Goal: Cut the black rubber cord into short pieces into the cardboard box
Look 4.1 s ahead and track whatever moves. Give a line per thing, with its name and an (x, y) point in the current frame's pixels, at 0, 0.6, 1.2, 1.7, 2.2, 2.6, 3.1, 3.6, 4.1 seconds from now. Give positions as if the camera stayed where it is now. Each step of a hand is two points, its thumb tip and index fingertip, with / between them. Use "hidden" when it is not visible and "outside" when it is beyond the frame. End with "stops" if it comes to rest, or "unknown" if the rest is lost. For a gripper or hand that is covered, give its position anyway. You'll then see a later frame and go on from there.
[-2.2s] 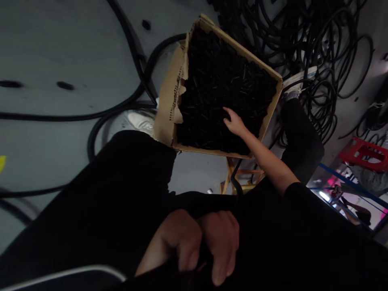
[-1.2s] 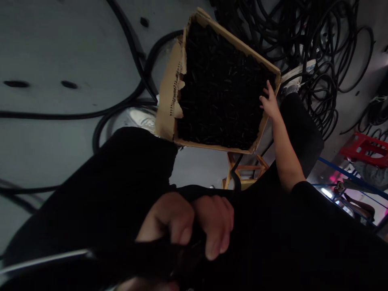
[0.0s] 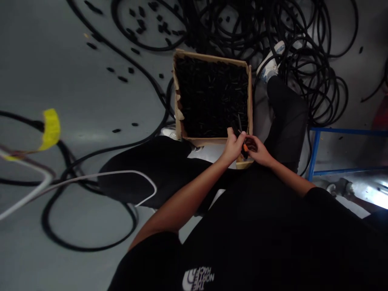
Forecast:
orange-and-black scissors: (243, 139) (257, 139) (253, 135) (232, 119) (231, 120) (234, 124) (232, 119) (233, 122) (234, 124)
long black rubber cord: (235, 139) (219, 137) (200, 135) (204, 146) (206, 145) (203, 148) (210, 144) (208, 147) (212, 145)
right hand: (241, 152)/(241, 137) (248, 148)/(250, 132) (245, 141)/(245, 133) (221, 124)/(225, 120) (226, 127)/(229, 124) (227, 131)/(232, 126) (216, 123)/(226, 120) unknown

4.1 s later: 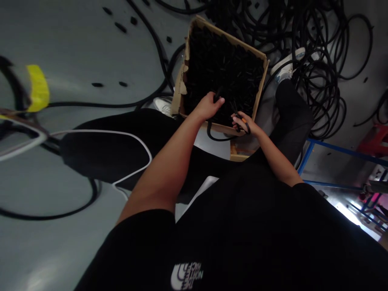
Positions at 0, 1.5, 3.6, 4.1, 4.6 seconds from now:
left hand: (226, 101)/(222, 101) (235, 113)/(234, 109) (220, 105)/(221, 105) (230, 112)/(228, 111) (227, 110)/(226, 107)
right hand: (227, 117)/(232, 117) (233, 119)/(244, 114) unknown

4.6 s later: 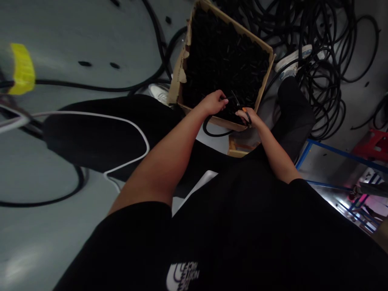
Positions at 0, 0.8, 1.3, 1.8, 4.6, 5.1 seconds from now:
long black rubber cord: (206, 128) (208, 126) (212, 126) (207, 128) hidden (183, 70)
right hand: (233, 112)/(240, 115) (236, 121)/(239, 116) (227, 104)/(240, 109) (232, 118)/(237, 116) unknown

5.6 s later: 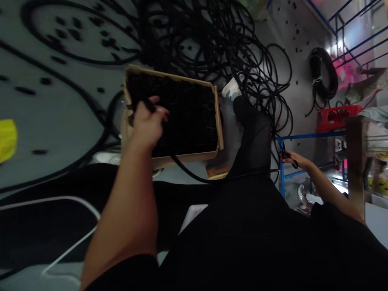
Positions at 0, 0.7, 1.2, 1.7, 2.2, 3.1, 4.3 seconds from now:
orange-and-black scissors: (287, 156) (200, 133) (196, 135) (204, 137) (198, 134) stops
long black rubber cord: (173, 155) (181, 126) (177, 132) (170, 176) (170, 180) (175, 180) hidden
right hand: (281, 162)/(281, 157) (185, 140)/(198, 136) (191, 141)/(197, 140) (193, 144)/(200, 139) (186, 140)/(199, 138) (184, 142)/(194, 139) (188, 140)/(197, 136)

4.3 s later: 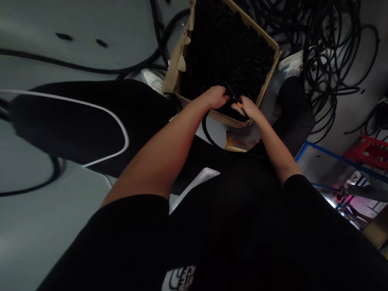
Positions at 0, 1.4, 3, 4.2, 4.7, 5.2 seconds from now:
orange-and-black scissors: (236, 101) (237, 101) (243, 95) (245, 100) (244, 108) (243, 99)
long black rubber cord: hidden (202, 134) (207, 133) (217, 127) (213, 129) (212, 129)
right hand: (226, 102)/(236, 103) (226, 103)/(237, 107) (229, 96)/(240, 100) (234, 102)/(242, 108) (232, 112)/(236, 111) (230, 99)/(241, 105)

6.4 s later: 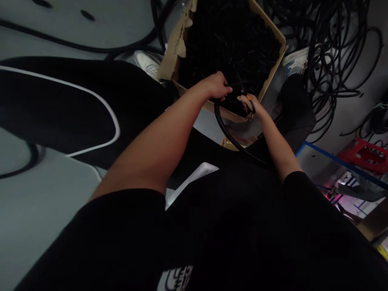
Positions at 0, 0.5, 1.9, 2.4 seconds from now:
left hand: (239, 93)/(234, 87) (236, 92)/(234, 85) (235, 82)/(232, 79) (241, 92)/(239, 84)
right hand: (228, 91)/(242, 99) (232, 103)/(243, 106) (234, 93)/(243, 101) (232, 102)/(237, 99)

